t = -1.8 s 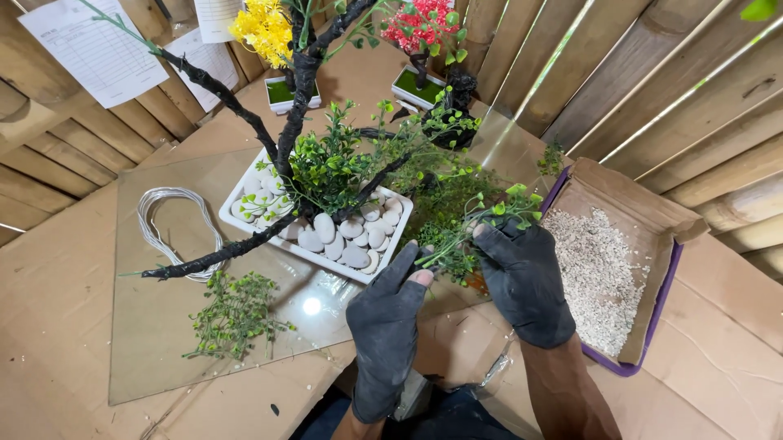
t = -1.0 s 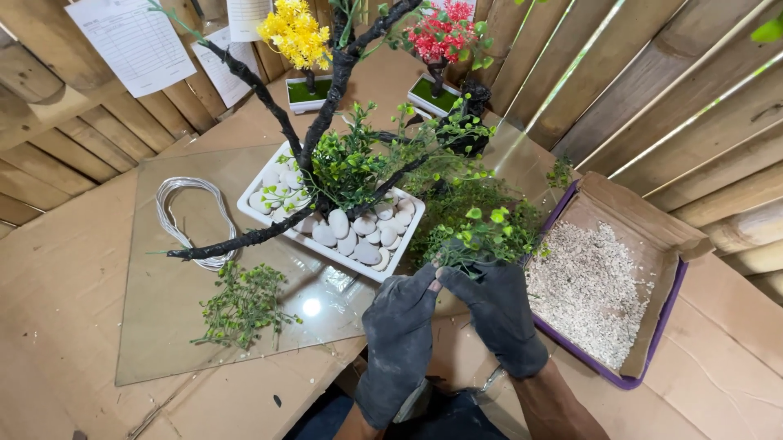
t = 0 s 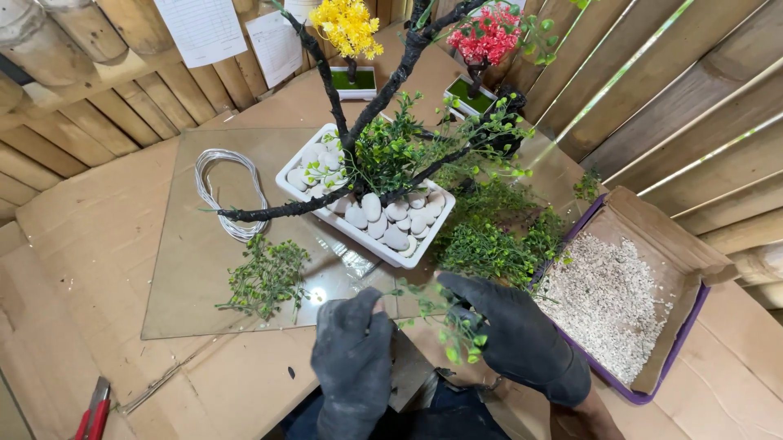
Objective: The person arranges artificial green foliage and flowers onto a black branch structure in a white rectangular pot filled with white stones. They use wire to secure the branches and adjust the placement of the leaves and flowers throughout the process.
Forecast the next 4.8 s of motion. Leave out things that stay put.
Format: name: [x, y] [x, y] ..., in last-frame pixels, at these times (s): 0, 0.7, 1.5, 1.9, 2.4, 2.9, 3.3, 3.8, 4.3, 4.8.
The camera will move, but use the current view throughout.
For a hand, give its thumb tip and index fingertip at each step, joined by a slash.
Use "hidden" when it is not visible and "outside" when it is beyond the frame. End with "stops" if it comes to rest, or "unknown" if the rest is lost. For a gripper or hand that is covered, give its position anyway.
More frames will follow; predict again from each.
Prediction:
green sprig with round leaves: [450, 324] [480, 258] [489, 208] [393, 256] [400, 238] outside outside outside outside outside
green sprig with small leaves: [398, 299] [320, 286] [345, 273] stops
left hand: [382, 306]/[380, 296] [306, 311]/[308, 303] [343, 319]/[329, 306] [455, 272]/[450, 242] [452, 241]/[426, 237] outside/[388, 11] outside outside outside outside
right hand: [471, 322]/[443, 279] [519, 254]/[510, 244] [528, 246]/[530, 215] [467, 251]/[460, 224] [465, 233]/[468, 209] [506, 221]/[493, 203] [524, 229]/[514, 213] stops

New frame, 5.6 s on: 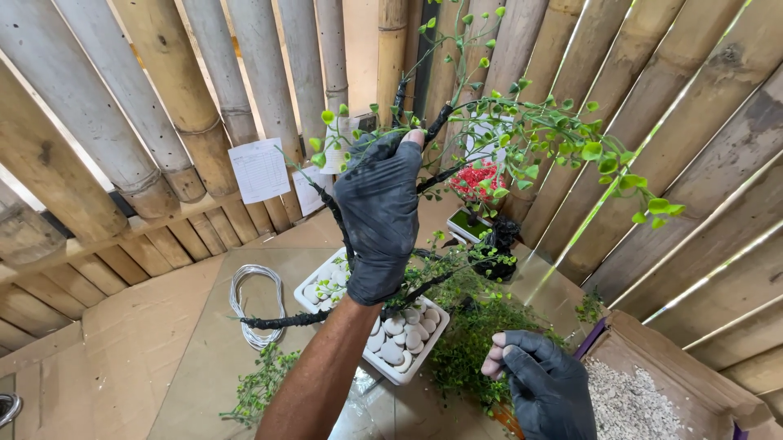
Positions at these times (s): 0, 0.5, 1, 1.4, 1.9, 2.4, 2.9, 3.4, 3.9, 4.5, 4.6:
green sprig with round leaves: [343, 137] [334, 141] [338, 127] [338, 131] [335, 152] [335, 140] [346, 100] [327, 116] [364, 106] [342, 78] [339, 81]
left hand: [418, 140]/[410, 136] [415, 135]/[418, 140] [432, 118]/[414, 123] [431, 117]/[414, 131] [432, 143]/[402, 140] [438, 141]/[412, 137] [428, 119]/[417, 127] [416, 129]/[416, 126] [431, 121]/[424, 120] stops
right hand: [508, 351]/[500, 336] [507, 229]/[493, 211] [436, 182]/[439, 149] [433, 176]/[437, 132] [440, 150]/[432, 134] [439, 140]/[426, 144] [439, 137]/[433, 134] [430, 135]/[426, 138] [439, 136]/[427, 141] [442, 136]/[433, 138] [442, 134]/[433, 136]

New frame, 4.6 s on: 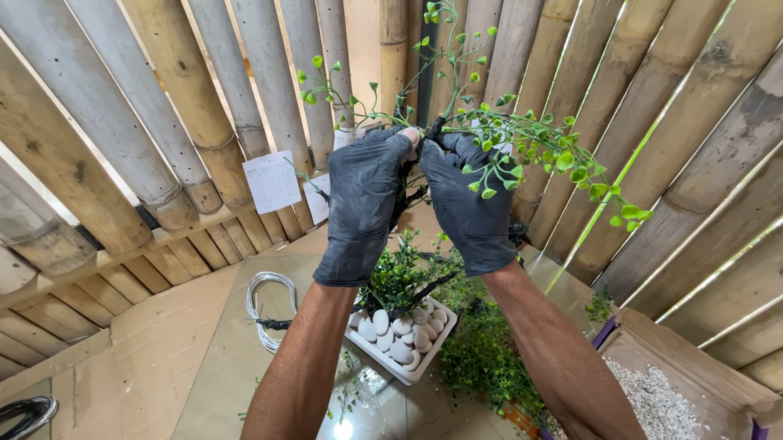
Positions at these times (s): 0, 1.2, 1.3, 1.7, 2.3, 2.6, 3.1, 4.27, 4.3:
green sprig with round leaves: [338, 95] [336, 108] [336, 108] [336, 105] [336, 102] [344, 102] [374, 131] [356, 127] [357, 127]
right hand: [435, 140]/[427, 143] [428, 136]/[425, 133] [428, 137]/[425, 132] [427, 135]/[425, 130] [428, 136]/[427, 127] [427, 136]/[429, 124] [428, 135]/[431, 122] [425, 152]/[431, 134] [425, 152]/[430, 134]

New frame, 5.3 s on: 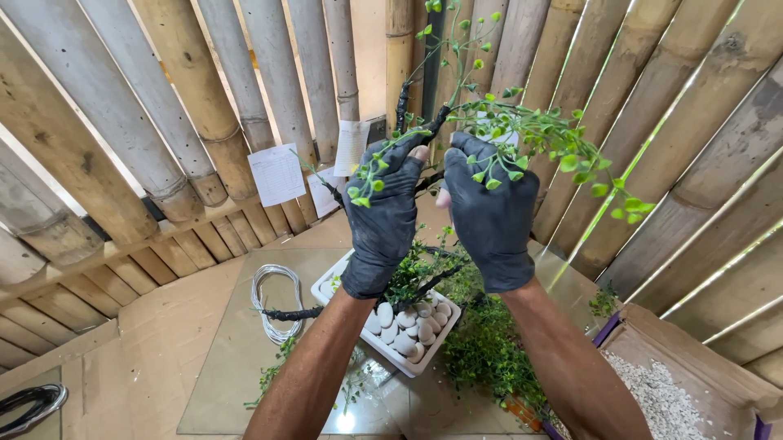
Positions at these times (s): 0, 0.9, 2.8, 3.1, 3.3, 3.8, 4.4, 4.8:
left hand: [428, 143]/[418, 129] [360, 406]/[360, 403] unknown
right hand: [439, 166]/[448, 150] [510, 334]/[505, 324] [486, 422]/[490, 407] stops

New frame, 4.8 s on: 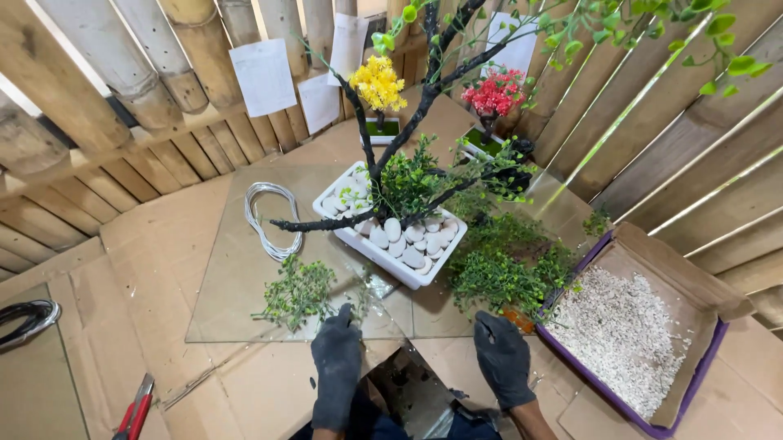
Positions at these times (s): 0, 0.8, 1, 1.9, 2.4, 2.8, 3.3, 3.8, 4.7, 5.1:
green sprig with small leaves: [360, 297] [336, 256] [345, 226] [398, 214] [406, 174] [369, 160] [297, 57] outside outside outside
left hand: [349, 330]/[350, 312] [348, 305]/[341, 284] [356, 288]/[352, 270] [429, 249]/[432, 254] [417, 216]/[410, 196] [443, 207]/[443, 193] [379, 111]/[380, 108] outside outside outside
right hand: [479, 328]/[480, 314] [478, 330]/[482, 316] [485, 325]/[487, 316] [445, 261]/[451, 246] [465, 205]/[472, 200] [455, 205]/[457, 197] [437, 162]/[441, 137] [450, 122]/[459, 86] [460, 85]/[470, 32] [461, 82]/[470, 32]

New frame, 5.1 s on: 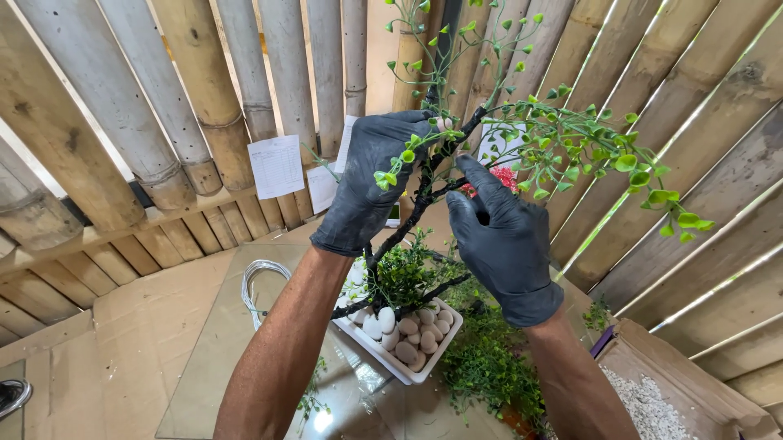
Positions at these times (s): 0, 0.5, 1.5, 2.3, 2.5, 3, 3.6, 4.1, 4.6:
green sprig with small leaves: [425, 51] [423, 56] [421, 58] [421, 55] [461, 58] [479, 53] [448, 63] [461, 67] [450, 74]
left hand: [425, 124]/[411, 99] [429, 134]/[415, 102] [435, 162]/[436, 146] [442, 130]/[441, 110] [445, 132]/[445, 117] [447, 127]/[450, 118] [428, 144]/[438, 123] [425, 145]/[439, 121] [433, 161]/[451, 135]
right hand: [456, 202]/[464, 163] [458, 202]/[464, 163] [464, 203]/[469, 165] [485, 193]/[487, 181] [480, 191]/[483, 177] [481, 190]/[481, 176] [466, 189]/[482, 180] [445, 187]/[451, 199] [446, 185]/[451, 203]

